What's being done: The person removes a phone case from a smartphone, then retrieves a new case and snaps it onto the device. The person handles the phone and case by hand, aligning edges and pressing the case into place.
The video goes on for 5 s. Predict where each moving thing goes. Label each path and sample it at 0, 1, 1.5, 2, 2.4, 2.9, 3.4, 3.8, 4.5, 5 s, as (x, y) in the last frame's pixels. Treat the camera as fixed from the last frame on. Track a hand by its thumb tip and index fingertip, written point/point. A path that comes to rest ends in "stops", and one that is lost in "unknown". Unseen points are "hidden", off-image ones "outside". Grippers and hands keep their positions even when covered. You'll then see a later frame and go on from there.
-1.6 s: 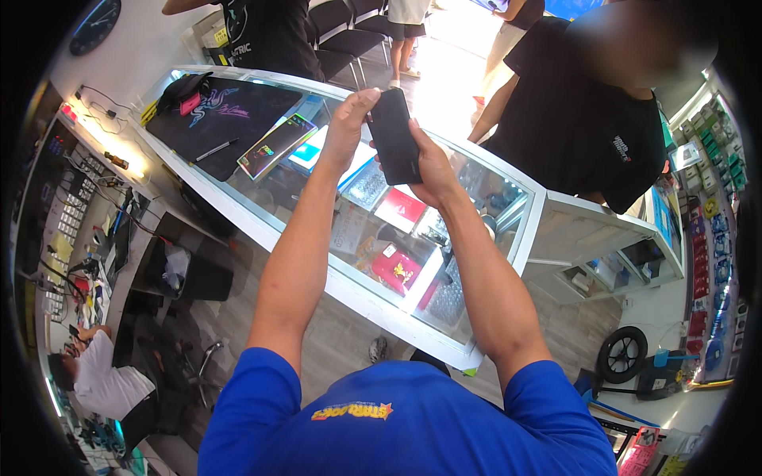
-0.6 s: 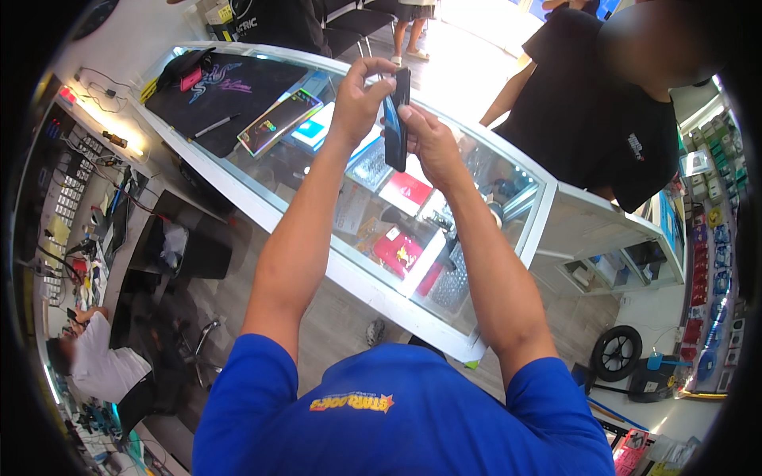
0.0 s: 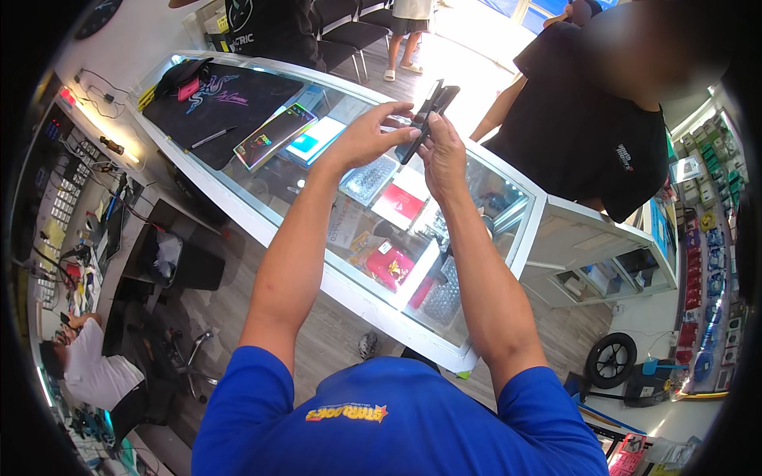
dark blue smartphone: (425, 121) (434, 118) (442, 118) (432, 112) (433, 113) (441, 119) (431, 122) (432, 127) (425, 127) (425, 124)
left hand: (418, 136)/(409, 105) (410, 142)/(417, 126) (410, 140)/(417, 124) (402, 139)/(411, 124) (403, 140)/(412, 125) (414, 143)/(420, 124) (424, 151)/(419, 116) (418, 147)/(419, 114) (423, 143)/(412, 119) (416, 133)/(415, 111)
right hand: (435, 114)/(424, 110) (434, 113)/(433, 110) (437, 116)/(436, 111) (427, 113)/(437, 106) (428, 114)/(437, 108) (434, 117)/(434, 112) (438, 128)/(430, 124) (450, 128)/(436, 114) (444, 124)/(425, 114) (446, 117)/(423, 115)

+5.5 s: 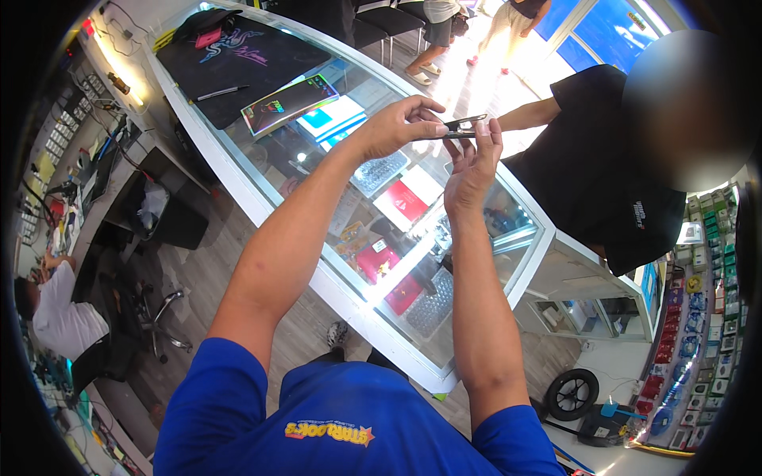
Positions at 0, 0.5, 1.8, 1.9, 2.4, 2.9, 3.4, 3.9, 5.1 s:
dark blue smartphone: (457, 129) (452, 136) (453, 120) (455, 121) (457, 120) (453, 118) (472, 119) (461, 128) (419, 149)
left hand: (444, 132)/(443, 112) (433, 137)/(434, 114) (436, 128)/(437, 106) (434, 130)/(438, 109) (428, 124)/(436, 109) (433, 119)/(435, 105) (465, 130)/(461, 117) (459, 134)/(460, 125) (412, 76)/(441, 99)
right hand: (485, 127)/(488, 119) (483, 132)/(467, 125) (473, 126)/(472, 109) (469, 128)/(473, 110) (444, 132)/(484, 107) (431, 130)/(483, 102) (484, 128)/(486, 118) (492, 123)/(477, 116) (442, 126)/(429, 124)

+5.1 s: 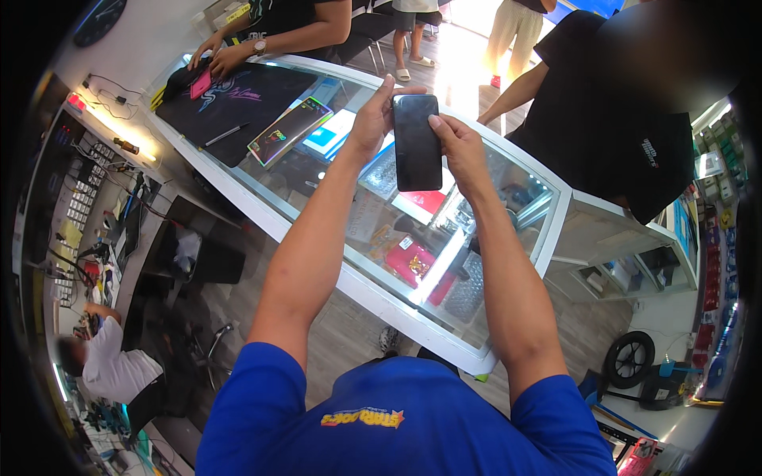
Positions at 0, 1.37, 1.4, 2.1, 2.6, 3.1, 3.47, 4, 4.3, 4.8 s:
dark blue smartphone: (417, 143) (365, 118) (374, 121) (393, 115) (400, 111) (372, 100) (402, 102) (405, 117) stops
left hand: (389, 77)/(424, 91) (329, 79)/(367, 98) (334, 77)/(369, 95) (383, 78)/(398, 68) (361, 69)/(425, 84) (322, 74)/(391, 78) (389, 83)/(397, 88) (399, 86)/(397, 95) stops
right hand: (432, 116)/(421, 117) (382, 160)/(385, 139) (382, 159)/(386, 137) (409, 124)/(404, 131) (413, 122)/(404, 137) (423, 113)/(408, 129) (425, 114)/(411, 116) (420, 134)/(410, 122) (420, 136)/(411, 119) (416, 140)/(410, 118)

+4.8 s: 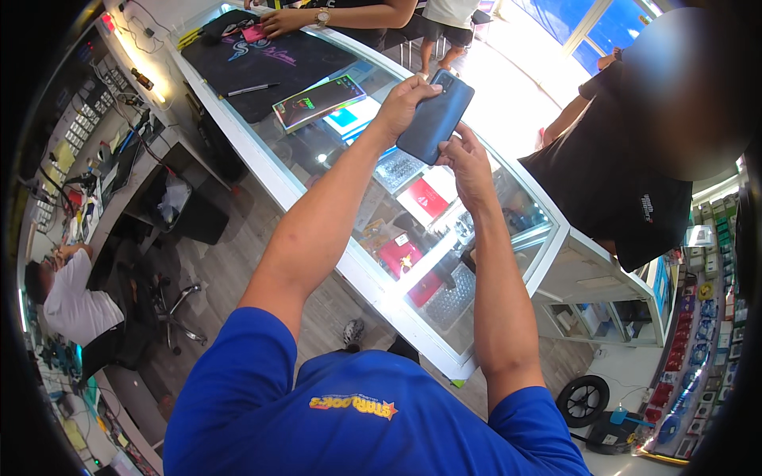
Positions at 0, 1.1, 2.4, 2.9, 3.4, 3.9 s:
dark blue smartphone: (435, 117) (443, 126) (441, 129) (457, 127) (460, 127) (470, 128)
left hand: (438, 87)/(430, 96) (424, 71)/(433, 98) (424, 74)/(431, 99) (450, 88)/(455, 106) (452, 99)/(459, 106) (465, 114)/(464, 106)
right hand: (442, 144)/(440, 122) (459, 126)/(444, 125) (455, 125)/(443, 127) (466, 131)/(461, 120) (472, 135)/(463, 121) (473, 139)/(467, 122)

